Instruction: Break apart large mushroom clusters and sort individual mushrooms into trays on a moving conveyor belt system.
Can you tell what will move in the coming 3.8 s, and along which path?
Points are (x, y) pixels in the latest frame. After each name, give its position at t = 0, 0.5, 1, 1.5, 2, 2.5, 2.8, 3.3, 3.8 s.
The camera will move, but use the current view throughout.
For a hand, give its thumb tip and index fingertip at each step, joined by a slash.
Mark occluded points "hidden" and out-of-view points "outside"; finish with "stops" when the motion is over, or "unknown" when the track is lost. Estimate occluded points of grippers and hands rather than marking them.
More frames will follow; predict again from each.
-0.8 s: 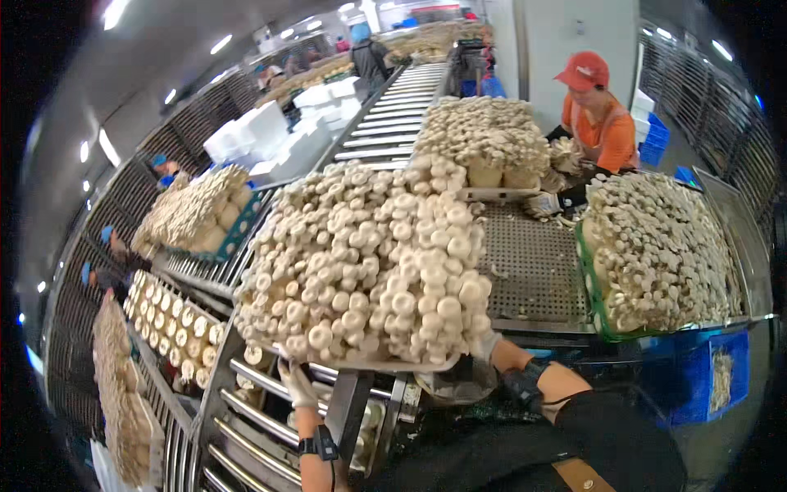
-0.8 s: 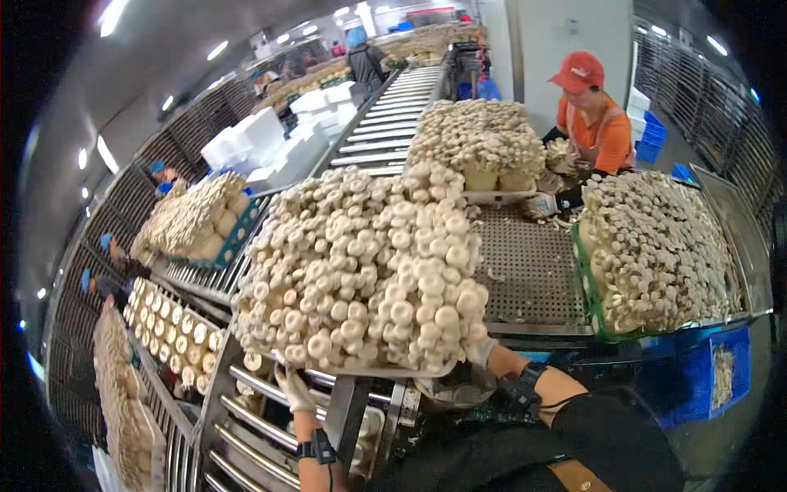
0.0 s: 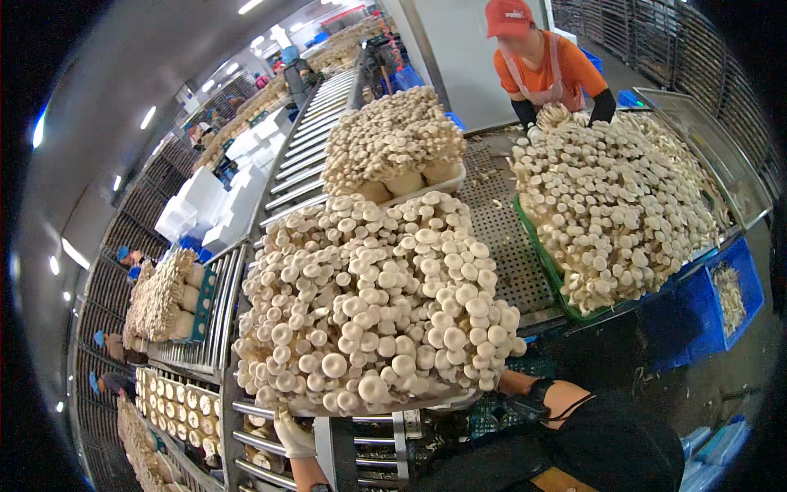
white tray of mushroom clusters: (375, 307) (454, 278) (328, 421) (328, 421) (328, 421) (328, 421) (328, 421) (500, 385) (512, 351)
left hand: (282, 404)/(283, 391) (379, 372)/(383, 366) (357, 444)/(353, 434) outside outside outside outside outside outside
right hand: (478, 365)/(471, 357) (570, 331)/(557, 329) (471, 400)/(469, 396) (351, 456)/(348, 451) (404, 433)/(397, 422) (434, 464)/(440, 450) (460, 468)/(466, 451) (502, 446)/(494, 436) (544, 400)/(539, 387)

